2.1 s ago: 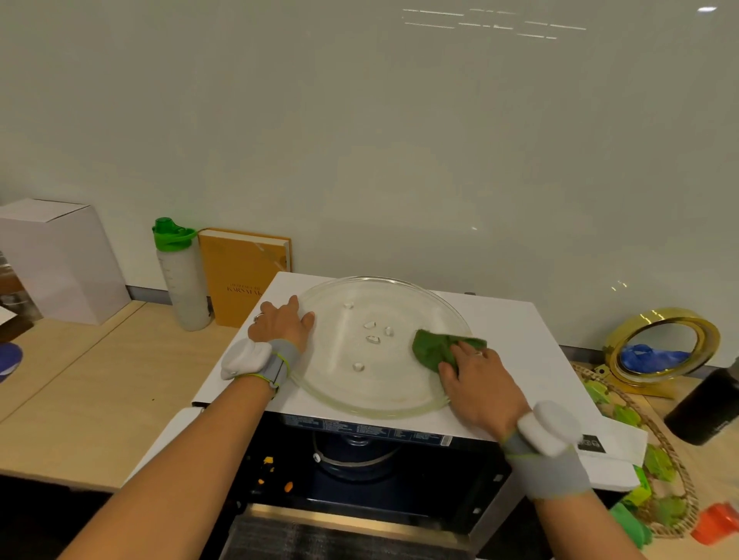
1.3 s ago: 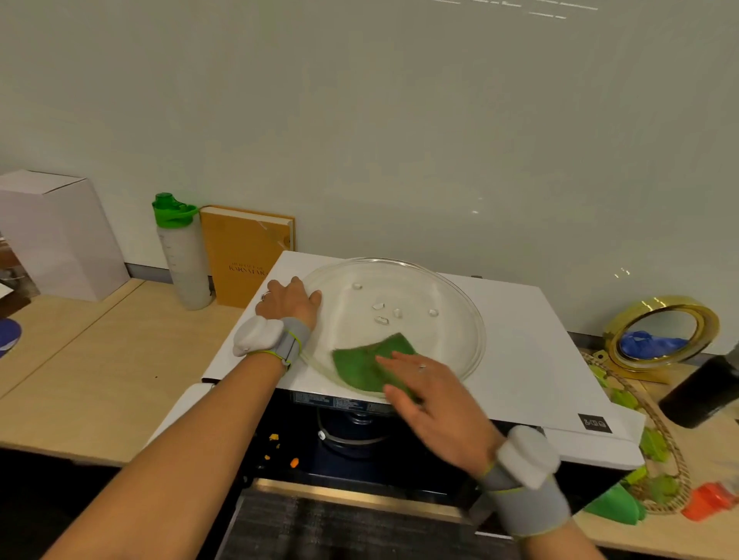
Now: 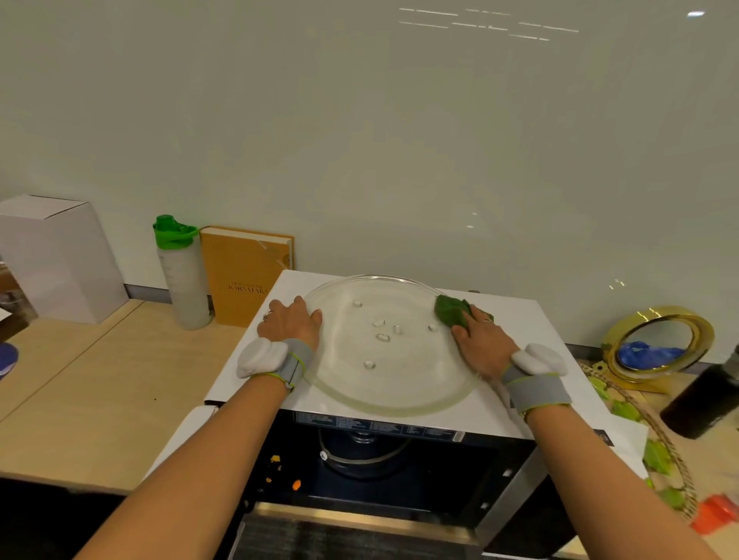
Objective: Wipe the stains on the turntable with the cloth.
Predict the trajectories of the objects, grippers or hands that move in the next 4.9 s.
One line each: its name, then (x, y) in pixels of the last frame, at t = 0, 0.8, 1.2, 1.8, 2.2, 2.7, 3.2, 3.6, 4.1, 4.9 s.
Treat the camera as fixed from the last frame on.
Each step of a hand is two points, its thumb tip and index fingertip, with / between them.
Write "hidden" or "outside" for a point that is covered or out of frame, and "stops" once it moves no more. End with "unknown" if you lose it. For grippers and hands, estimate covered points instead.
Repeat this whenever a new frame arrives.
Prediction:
dark green cloth: (458, 312) (447, 311) (346, 294) (453, 351) (466, 339) (456, 355) (363, 302) (379, 362) (454, 326) (480, 337)
left hand: (315, 307)/(294, 303) (315, 307)/(297, 301) (314, 307)/(295, 299) (307, 308)/(291, 304) (306, 307)/(290, 307) (304, 309)/(292, 311) (309, 307)/(294, 300) (306, 309)/(294, 301) (306, 307)/(293, 303) (499, 350)/(471, 327)
right hand: (454, 327)/(457, 308) (437, 317)/(446, 305) (336, 307)/(332, 289) (439, 363)/(442, 338) (449, 350)/(479, 326) (452, 375)/(461, 360) (351, 315)/(358, 294) (385, 379)/(374, 346) (452, 341)/(454, 318) (484, 304)/(476, 305)

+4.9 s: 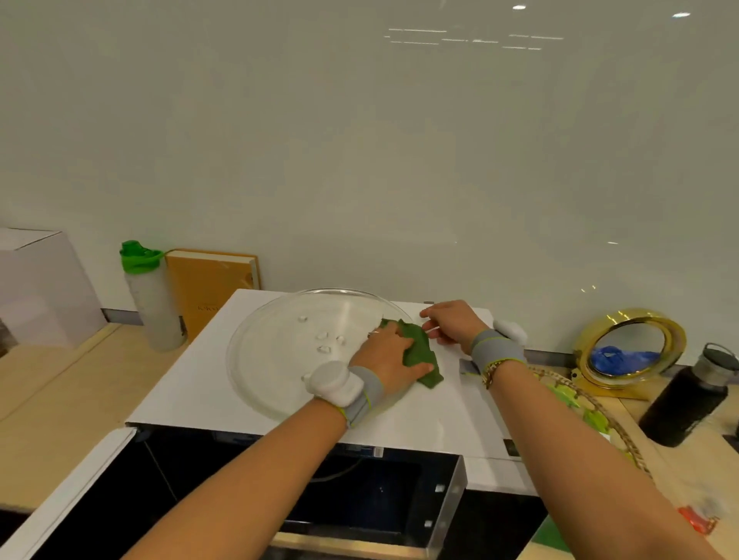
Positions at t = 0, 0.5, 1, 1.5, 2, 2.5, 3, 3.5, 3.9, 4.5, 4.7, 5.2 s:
dark green cloth: (417, 350) (371, 346) (371, 351) (393, 354) (319, 307) (285, 341) (374, 320) (320, 360) (271, 307) (301, 336) (286, 314) (356, 333)
round glass turntable: (324, 353) (323, 351) (321, 348) (321, 348) (321, 344) (325, 349) (321, 352) (325, 352) (322, 336) (321, 344) stops
left hand: (431, 362)/(412, 339) (368, 351)/(365, 349) (373, 370)/(373, 344) (397, 372)/(397, 348) (336, 317)/(328, 302) (296, 356)/(291, 332) (382, 335)/(379, 314) (331, 380)/(329, 348) (290, 317)/(274, 311) (316, 348)/(308, 332) (308, 323)/(290, 318) (362, 348)/(358, 325)
right hand: (426, 315)/(420, 317) (402, 323)/(401, 323) (403, 315)/(407, 325) (403, 317)/(408, 328) (403, 317)/(407, 324) (406, 316)/(409, 324) (403, 315)/(407, 321) (406, 314)/(411, 323) stops

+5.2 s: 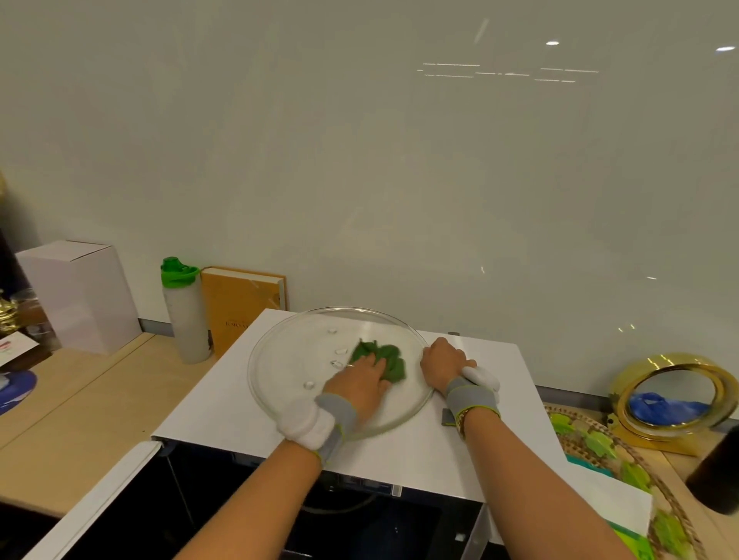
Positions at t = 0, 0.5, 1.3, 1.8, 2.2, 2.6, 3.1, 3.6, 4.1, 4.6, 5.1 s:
dark green cloth: (379, 360) (342, 358) (324, 347) (326, 365) (322, 371) (323, 375) (348, 368) (395, 399) (441, 379) (448, 405) (485, 437)
round glass turntable: (342, 369) (344, 374) (344, 375) (344, 380) (336, 387) (336, 387) (336, 389) (342, 390) (324, 379) (322, 380) (341, 379)
left hand: (384, 376)/(381, 353) (350, 376)/(350, 350) (350, 355)/(333, 348) (336, 348)/(326, 349) (317, 369)/(301, 346) (305, 366)/(299, 350) (301, 366)/(298, 352) (305, 376)/(302, 350) (289, 368)/(283, 344) (288, 372)/(282, 349) (308, 372)/(301, 350)
right hand: (432, 348)/(437, 354) (430, 346)/(435, 352) (431, 346)/(436, 353) (430, 346)/(435, 353) (357, 349)/(364, 338) (314, 395)/(334, 376) (333, 393)/(333, 370) (400, 418)/(392, 372) (448, 402)/(428, 367) (465, 425)/(434, 394) (508, 470)/(472, 418)

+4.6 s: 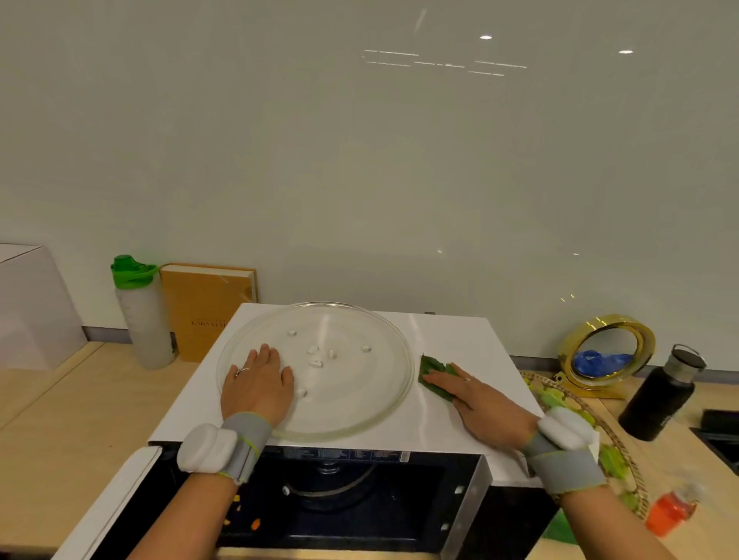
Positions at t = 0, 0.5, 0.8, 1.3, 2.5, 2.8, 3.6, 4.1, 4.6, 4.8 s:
dark green cloth: (438, 376) (473, 400) (459, 423) (456, 414) (631, 450) (666, 472) (658, 489) (696, 530) (680, 483) (667, 468)
round glass turntable: (315, 367) (334, 365) stops
left hand: (283, 363)/(271, 341) (303, 361)/(291, 341) (309, 363)/(296, 343) (363, 354)/(360, 330) (654, 394)/(673, 385) (653, 450)/(648, 414) (641, 471)/(627, 439) (680, 486)/(685, 428) (702, 440)/(679, 384) (654, 426)/(627, 377)
right hand: (454, 392)/(423, 368) (496, 425)/(460, 385) (487, 450)/(445, 418) (480, 433)/(449, 393) (660, 432)/(679, 434) (678, 471)/(679, 435) (664, 488)/(664, 476) (659, 471)/(620, 515) (692, 441)/(635, 485) (704, 455)/(680, 450)

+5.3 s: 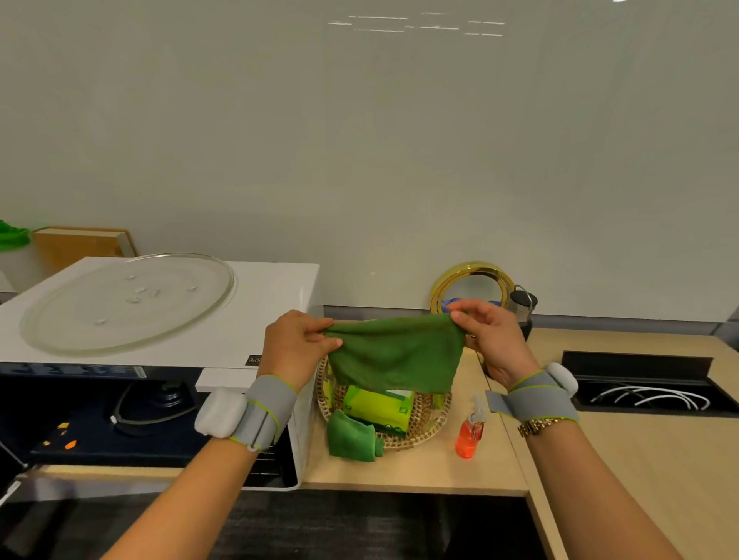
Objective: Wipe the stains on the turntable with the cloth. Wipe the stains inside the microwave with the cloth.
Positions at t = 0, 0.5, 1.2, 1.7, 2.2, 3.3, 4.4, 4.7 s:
dark green cloth: (395, 352) (386, 366) (394, 376) (386, 378) (383, 441) (371, 447) (385, 449) (385, 449)
left hand: (339, 339)/(329, 318) (328, 347)/(326, 344) (391, 342)/(388, 324) (379, 367)/(355, 319) (363, 427)/(371, 416) (334, 451)/(338, 437) outside outside
right hand: (450, 315)/(447, 304) (428, 350)/(432, 347) (398, 322)/(383, 343) (382, 367)/(372, 353) (389, 430)/(399, 421) (350, 416)/(360, 411) outside outside

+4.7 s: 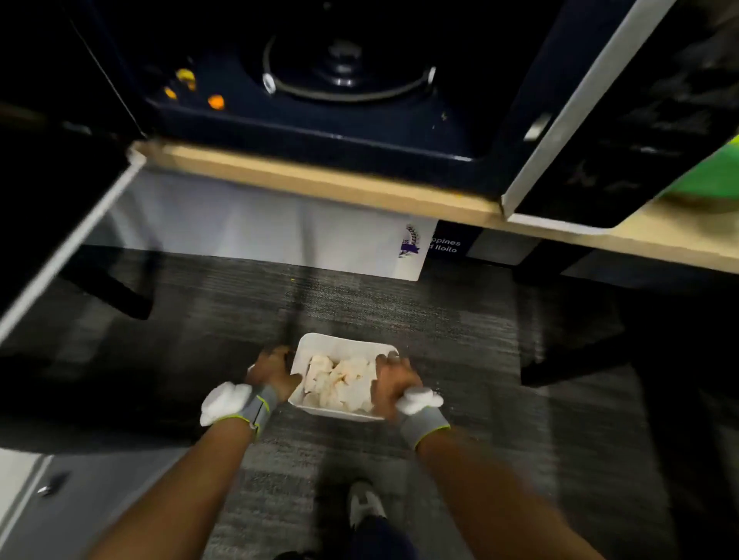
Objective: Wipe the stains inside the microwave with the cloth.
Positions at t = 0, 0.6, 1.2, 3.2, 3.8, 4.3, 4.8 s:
dark green cloth: outside outside outside outside outside (596, 232) (171, 123)
small white trash bin with tissues: (343, 376) (343, 373) (328, 334) (475, 370) (524, 367) (450, 374) (312, 375)
left hand: (302, 377)/(289, 353) (289, 379)/(285, 375) (252, 400)/(122, 362) (520, 378)/(486, 331) (616, 345)/(554, 380) (451, 408)/(450, 399) (181, 427)/(205, 415)
right hand: (377, 383)/(380, 368) (391, 391)/(401, 373) (437, 368)/(448, 333) outside outside (624, 229)/(586, 188) (316, 25)/(182, 67)

